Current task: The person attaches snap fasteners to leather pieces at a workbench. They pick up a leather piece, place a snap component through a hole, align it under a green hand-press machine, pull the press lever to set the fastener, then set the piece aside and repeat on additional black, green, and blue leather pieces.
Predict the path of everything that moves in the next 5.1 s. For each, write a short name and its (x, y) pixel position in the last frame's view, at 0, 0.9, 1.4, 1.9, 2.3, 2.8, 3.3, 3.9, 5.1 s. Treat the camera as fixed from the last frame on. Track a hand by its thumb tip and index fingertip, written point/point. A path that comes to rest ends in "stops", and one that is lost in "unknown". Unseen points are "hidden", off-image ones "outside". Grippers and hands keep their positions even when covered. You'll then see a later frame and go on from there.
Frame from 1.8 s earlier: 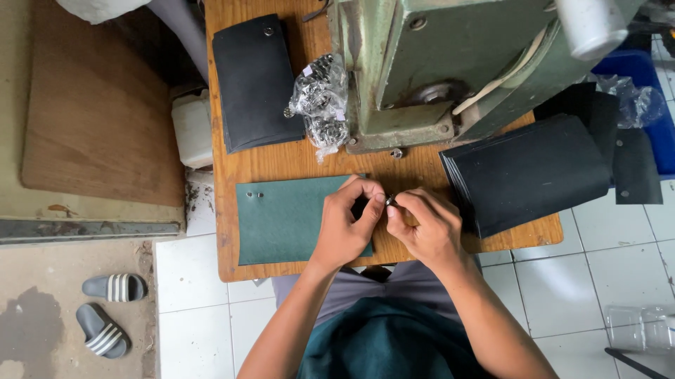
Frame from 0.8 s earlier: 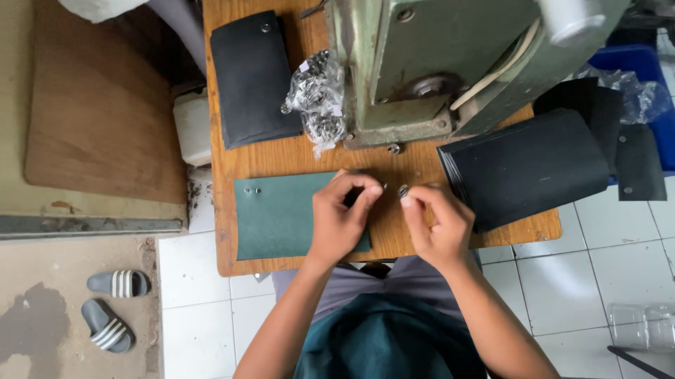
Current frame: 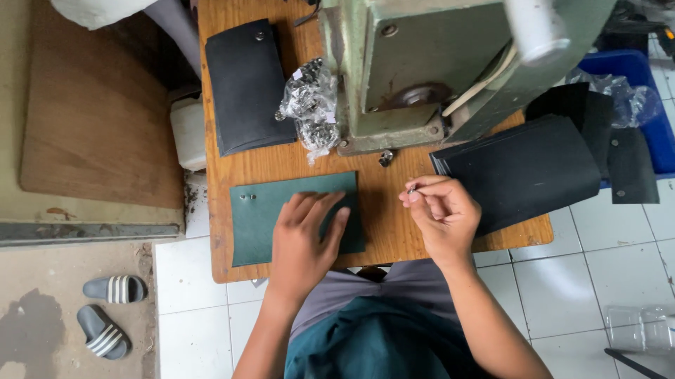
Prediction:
green and black leather piece: (290, 216) (290, 216) (290, 216) (290, 216) (283, 220) (278, 216) (319, 244) (298, 273) (329, 299)
metal snap fastener: (410, 189) (345, 226) (345, 230) (346, 230) (379, 211) (401, 208) (369, 226) (343, 235) (352, 234)
left hand: (346, 207)/(347, 193) (346, 228)/(353, 237) (347, 231)/(351, 243) (345, 228)/(351, 248) (360, 269)/(346, 221) (228, 255)/(254, 245) (262, 238)/(257, 241) (271, 224)/(264, 215) (317, 223)/(320, 239)
right hand: (411, 192)/(417, 195) (348, 229)/(343, 221) (348, 228)/(345, 225) (346, 231)/(342, 220) (381, 217)/(379, 210) (404, 214)/(409, 208) (366, 230)/(371, 220) (347, 233)/(343, 232) (355, 234)/(352, 235)

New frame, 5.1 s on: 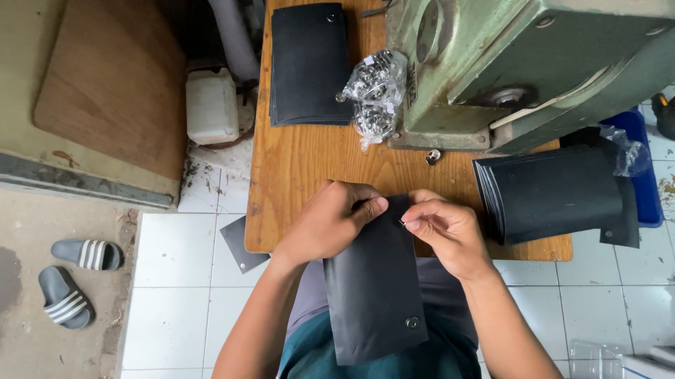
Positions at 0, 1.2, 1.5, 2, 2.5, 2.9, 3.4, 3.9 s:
green and black leather piece: (374, 282) (368, 302) (367, 303) (367, 301) (378, 292) (393, 276) (398, 276) (399, 236)
metal snap fastener: (403, 222) (406, 246) (405, 246) (404, 245) (410, 237) (421, 234) (419, 233) (406, 221)
left hand: (381, 203)/(377, 221) (384, 224)/(375, 247) (385, 226)/(379, 247) (384, 224)/(380, 246) (387, 217)/(364, 250) (398, 220)/(386, 246) (398, 224)/(407, 238) (393, 229)/(392, 222)
right hand: (406, 222)/(403, 223) (408, 243)/(402, 246) (407, 244)/(401, 247) (406, 243)/(401, 245) (413, 239)/(424, 209) (425, 238)/(440, 217) (425, 232)/(423, 217) (407, 234)/(420, 222)

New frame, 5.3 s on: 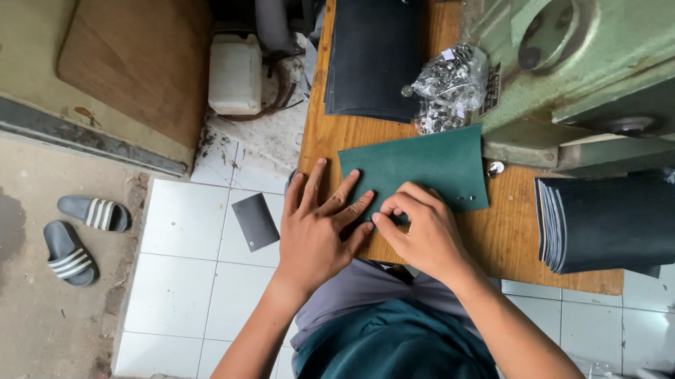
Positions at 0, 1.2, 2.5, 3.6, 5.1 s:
green and black leather piece: (413, 168) (420, 166) (415, 188) (389, 196) (393, 193)
left hand: (370, 222)/(373, 193) (368, 228)/(362, 177) (371, 259)/(381, 232) (366, 261)/(372, 281) (360, 256)/(370, 275)
right hand: (376, 214)/(387, 218) (375, 217)/(382, 212) (394, 257)/(391, 231) (381, 250)/(399, 249) (384, 243)/(397, 237)

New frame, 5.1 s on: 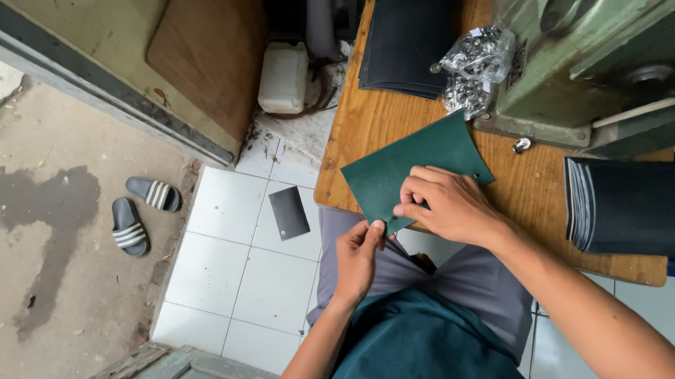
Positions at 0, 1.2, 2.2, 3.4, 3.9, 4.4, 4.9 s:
green and black leather piece: (413, 164) (422, 210) (406, 211) (404, 41) (418, 22) (420, 29) (420, 29)
metal snap fastener: (392, 218) (358, 184) (357, 173) (422, 83) (438, 64) hidden hidden
left hand: (378, 223)/(386, 243) (358, 192)/(365, 202) (361, 170)/(360, 190) (385, 103)/(397, 74) (398, 83)/(413, 57) (499, 192)/(514, 180) (594, 222)/(583, 192)
right hand: (401, 211)/(415, 207) (497, 221)/(490, 184) (467, 213)/(460, 195) (437, 155)/(441, 130) (480, 198)/(484, 181) (589, 246)/(593, 237) outside

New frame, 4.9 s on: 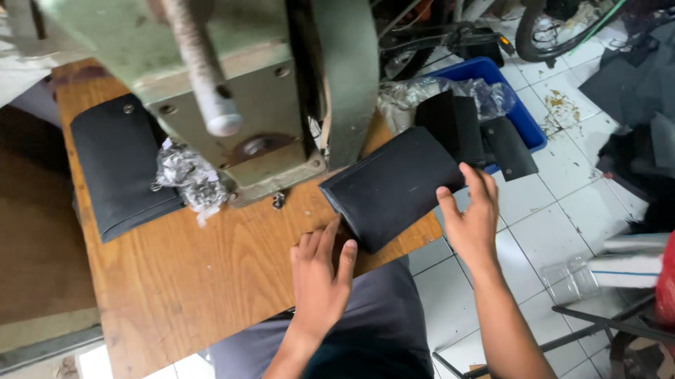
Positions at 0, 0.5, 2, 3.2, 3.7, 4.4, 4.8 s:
black leather piece: (394, 187) (396, 188) (405, 184) (197, 312) (200, 299) (167, 315) (167, 315)
metal snap fastener: (278, 201) (278, 201) (278, 201) (278, 201) (278, 201) (276, 207) (265, 218)
left hand: (353, 242)/(339, 216) (359, 241)/(343, 219) (364, 230)/(337, 204) (146, 316)/(115, 303) (162, 311)/(123, 295) (251, 240)/(248, 226) (256, 228)/(261, 217)
right hand: (442, 192)/(462, 167) (446, 192)/(455, 171) (445, 199)/(468, 176) (297, 264)/(291, 242) (272, 218)/(263, 210) (278, 210)/(272, 206) (268, 222)/(262, 222)

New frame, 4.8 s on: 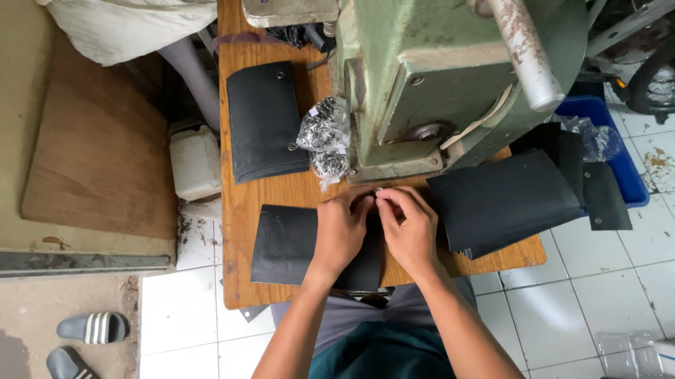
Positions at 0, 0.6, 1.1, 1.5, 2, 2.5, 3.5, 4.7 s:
metal snap fastener: (377, 193) (358, 221) (364, 251) (368, 259) (370, 266) (365, 269) (350, 248) (300, 268)
left hand: (371, 198)/(374, 190) (355, 222)/(362, 213) (357, 251)/(366, 249) (361, 261)/(373, 258) (366, 269)/(371, 264) (357, 271)/(364, 265) (259, 231)/(258, 217) (278, 280)/(291, 269)
right hand: (379, 197)/(376, 195) (379, 204)/(375, 196) (363, 259)/(361, 247) (368, 269)/(370, 256) (372, 270)/(372, 261) (363, 279)/(364, 264) (345, 256)/(349, 249) (300, 274)/(297, 269)

